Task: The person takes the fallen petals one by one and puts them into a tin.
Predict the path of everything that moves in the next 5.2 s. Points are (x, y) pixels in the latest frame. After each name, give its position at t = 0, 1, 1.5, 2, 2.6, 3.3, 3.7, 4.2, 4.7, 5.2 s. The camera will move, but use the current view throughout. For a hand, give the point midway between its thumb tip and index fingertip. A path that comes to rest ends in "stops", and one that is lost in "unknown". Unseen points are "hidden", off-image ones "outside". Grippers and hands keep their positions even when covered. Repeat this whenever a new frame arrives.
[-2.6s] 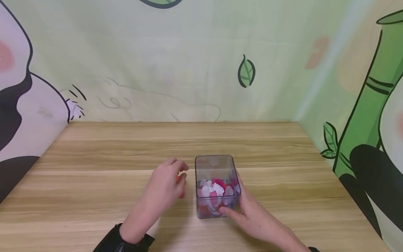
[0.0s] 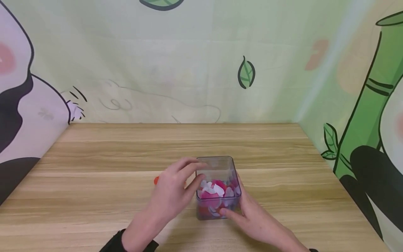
pale lilac petal: hidden hidden hidden hidden (195, 166) (208, 183) stops
orange-red petal: (157, 181) (157, 181) (157, 181) (157, 181) hidden hidden hidden hidden (164, 184) (165, 183)
left hand: (202, 168) (166, 181) (167, 182) (171, 172) (192, 167) (201, 173) (185, 165) (171, 172) (165, 179) (166, 176)

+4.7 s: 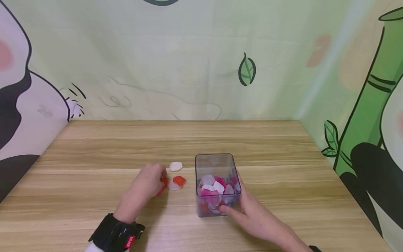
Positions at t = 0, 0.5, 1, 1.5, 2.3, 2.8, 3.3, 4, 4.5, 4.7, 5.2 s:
orange-red petal: (164, 182) (165, 181) (173, 170) (187, 164) (204, 177) (202, 188) stops
bright pink petal: (158, 194) (158, 194) (158, 194) (158, 194) (158, 194) hidden hidden (161, 187) (169, 175) (172, 169) (195, 167)
left hand: (165, 177) (166, 173) (175, 166) (185, 160) (205, 171) (193, 160) (167, 172) (159, 182) (166, 174) (173, 167) (193, 165)

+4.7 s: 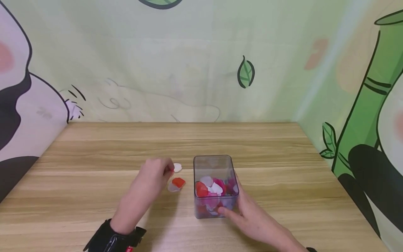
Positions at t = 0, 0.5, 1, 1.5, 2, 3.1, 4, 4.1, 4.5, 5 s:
bright pink petal: (172, 171) (194, 169) (205, 181) (211, 192) stops
orange-red petal: (178, 183) (178, 183) (178, 183) (178, 183) (178, 183) (179, 180) (198, 162) (204, 165) (208, 183) (208, 183)
left hand: (173, 168) (192, 166) (204, 174) (191, 163) (182, 172) (180, 177) (194, 164) (197, 167) (203, 172) (185, 166)

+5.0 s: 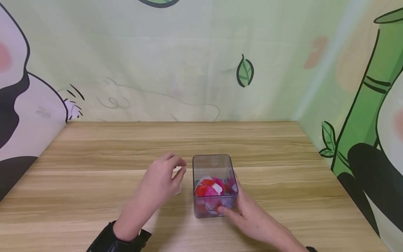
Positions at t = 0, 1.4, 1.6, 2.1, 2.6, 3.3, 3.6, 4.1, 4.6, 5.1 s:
pale lilac petal: (178, 190) (178, 192) (178, 191) (178, 179) (187, 163) (204, 171) (206, 178) stops
left hand: (184, 165) (175, 186) (177, 186) (176, 175) (186, 160) (200, 167) (192, 159) (177, 161) (174, 167) (175, 171)

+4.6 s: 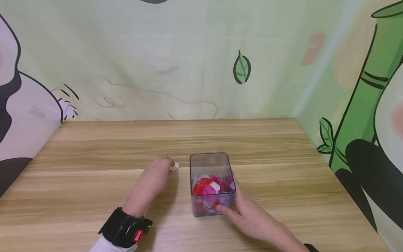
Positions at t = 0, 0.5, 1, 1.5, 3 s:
white petal: (174, 166) (175, 168) (172, 172) (176, 164) (205, 177)
left hand: (171, 166) (172, 170) (172, 169) (175, 161) (202, 165)

